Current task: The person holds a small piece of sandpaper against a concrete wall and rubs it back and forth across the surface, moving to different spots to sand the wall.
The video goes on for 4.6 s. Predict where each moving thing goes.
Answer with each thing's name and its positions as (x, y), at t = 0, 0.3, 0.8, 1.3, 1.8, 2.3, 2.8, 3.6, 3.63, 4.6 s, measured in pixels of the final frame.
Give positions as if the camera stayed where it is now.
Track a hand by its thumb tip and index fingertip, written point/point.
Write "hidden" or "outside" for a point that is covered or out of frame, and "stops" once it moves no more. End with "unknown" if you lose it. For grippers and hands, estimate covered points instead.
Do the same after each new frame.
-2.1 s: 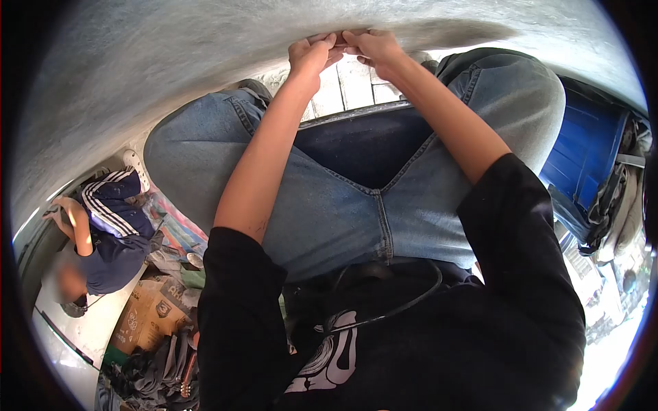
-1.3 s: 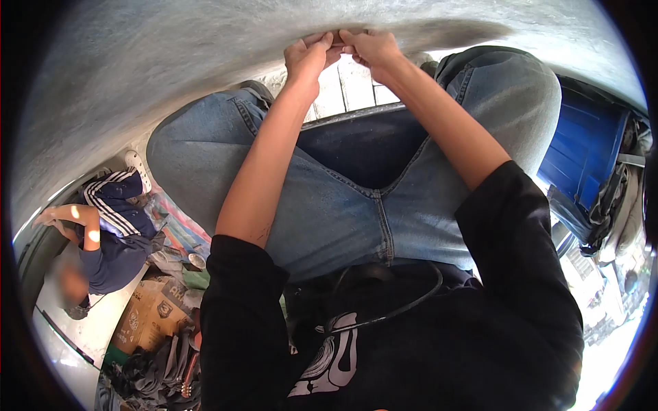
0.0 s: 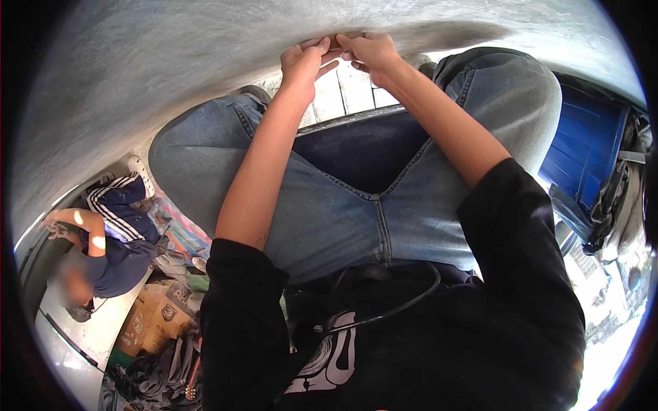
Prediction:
small brown sandpaper piece: (333, 41) (332, 38) (329, 40) (340, 33) (345, 62) (317, 51) (358, 56) (341, 51) stops
left hand: (332, 36)/(334, 38) (330, 35)/(333, 36) (328, 40)/(332, 42) (338, 35)/(339, 34) (342, 57)/(342, 58) (316, 50)/(316, 49) (353, 56)/(356, 56) (337, 50)/(335, 51) stops
right hand: (339, 38)/(343, 44) (338, 35)/(343, 41) (334, 37)/(337, 41) (346, 30)/(347, 32) (355, 56)/(348, 60) (326, 48)/(322, 52) (368, 51)/(361, 56) (348, 46)/(346, 50) stops

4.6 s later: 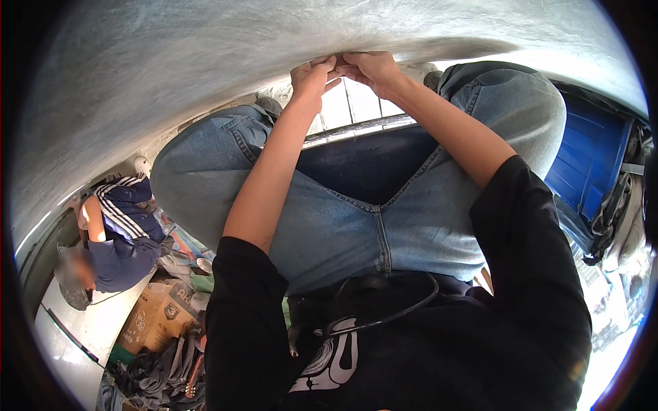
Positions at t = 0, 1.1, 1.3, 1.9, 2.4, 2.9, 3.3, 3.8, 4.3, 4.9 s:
small brown sandpaper piece: (339, 60) (336, 59) (336, 59) (340, 58) (341, 56) (343, 58) (341, 57) (332, 59) (321, 60) (312, 65)
left hand: (336, 59)/(335, 59) (333, 57)/(330, 58) (334, 58)/(333, 59) (336, 58)/(334, 58) (337, 55)/(336, 57) (339, 57)/(336, 58) (338, 58)/(335, 57) (328, 60)/(327, 58) (318, 61)/(314, 58) (310, 64)/(307, 64)
right hand: (345, 55)/(344, 58) (342, 53)/(340, 57) (342, 56)/(340, 60) (345, 55)/(344, 59) (346, 54)/(345, 56) (348, 55)/(347, 59) (347, 54)/(345, 59) (337, 57)/(337, 62) (327, 59)/(326, 61) (319, 63)/(319, 66)

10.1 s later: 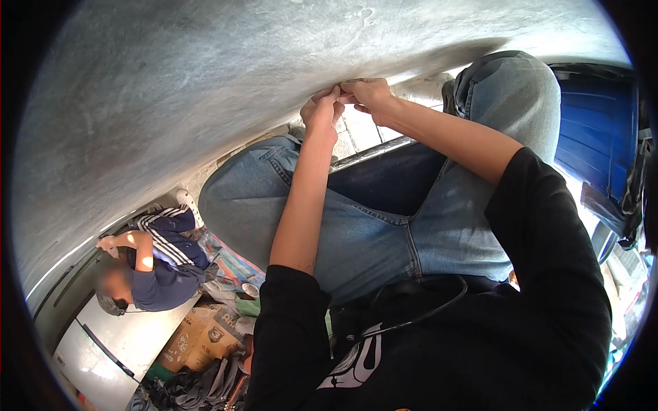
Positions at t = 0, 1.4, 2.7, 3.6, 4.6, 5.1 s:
small brown sandpaper piece: (340, 86) (340, 90) (353, 93) (353, 88) stops
left hand: (339, 90)/(333, 86) (337, 90)/(334, 88) (347, 95)/(348, 95) (347, 91)/(346, 91) stops
right hand: (344, 84)/(342, 88) (342, 90)/(341, 91) (365, 89)/(362, 93) (360, 85)/(361, 88) stops

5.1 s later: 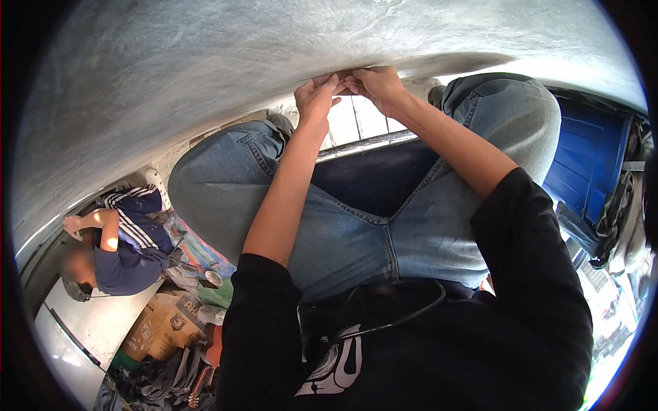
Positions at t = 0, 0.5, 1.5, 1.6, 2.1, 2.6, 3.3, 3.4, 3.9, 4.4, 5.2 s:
small brown sandpaper piece: (344, 74) (344, 74) (341, 77) (341, 77) (341, 76) (340, 75) (336, 75) (336, 77) (331, 75) (325, 77) (315, 78)
left hand: (338, 77)/(335, 77) (338, 77)/(335, 77) (336, 80)/(333, 79) (335, 80)/(332, 79) (334, 81)/(332, 79) (332, 80)/(329, 77) (326, 81)/(323, 77) (327, 81)/(325, 77) (324, 79)/(322, 76) (316, 80)/(313, 77) (307, 81)/(305, 79)
right hand: (355, 72)/(351, 76) (353, 74)/(351, 77) (352, 75)/(347, 75) (351, 75)/(348, 76) (351, 75)/(346, 74) (352, 72)/(347, 76) (350, 75)/(345, 76) (348, 76)/(342, 76) (346, 71)/(340, 74) (336, 74)/(329, 76) (327, 76)/(322, 81)

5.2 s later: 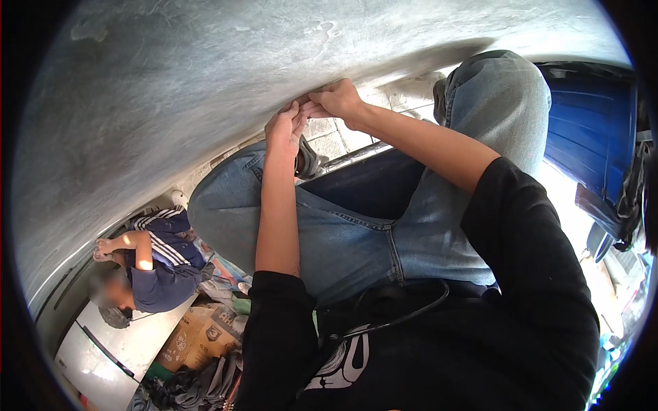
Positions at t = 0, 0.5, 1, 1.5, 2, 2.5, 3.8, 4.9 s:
small brown sandpaper piece: (302, 99) (302, 98) (307, 98) (345, 107) (326, 88) (344, 110) (346, 112) (330, 95)
left hand: (296, 103)/(295, 101) (296, 105)/(293, 101) (299, 103)/(296, 100) (339, 108)/(342, 108) (318, 95)/(323, 94) (337, 107)/(339, 108) (337, 109)/(342, 110) (320, 98)/(324, 97)
right hand: (313, 96)/(309, 101) (313, 95)/(308, 97) (315, 94)/(311, 98) (356, 103)/(350, 107) (345, 83)/(340, 90) (351, 100)/(352, 105) (355, 103)/(354, 106) (345, 93)/(341, 94)

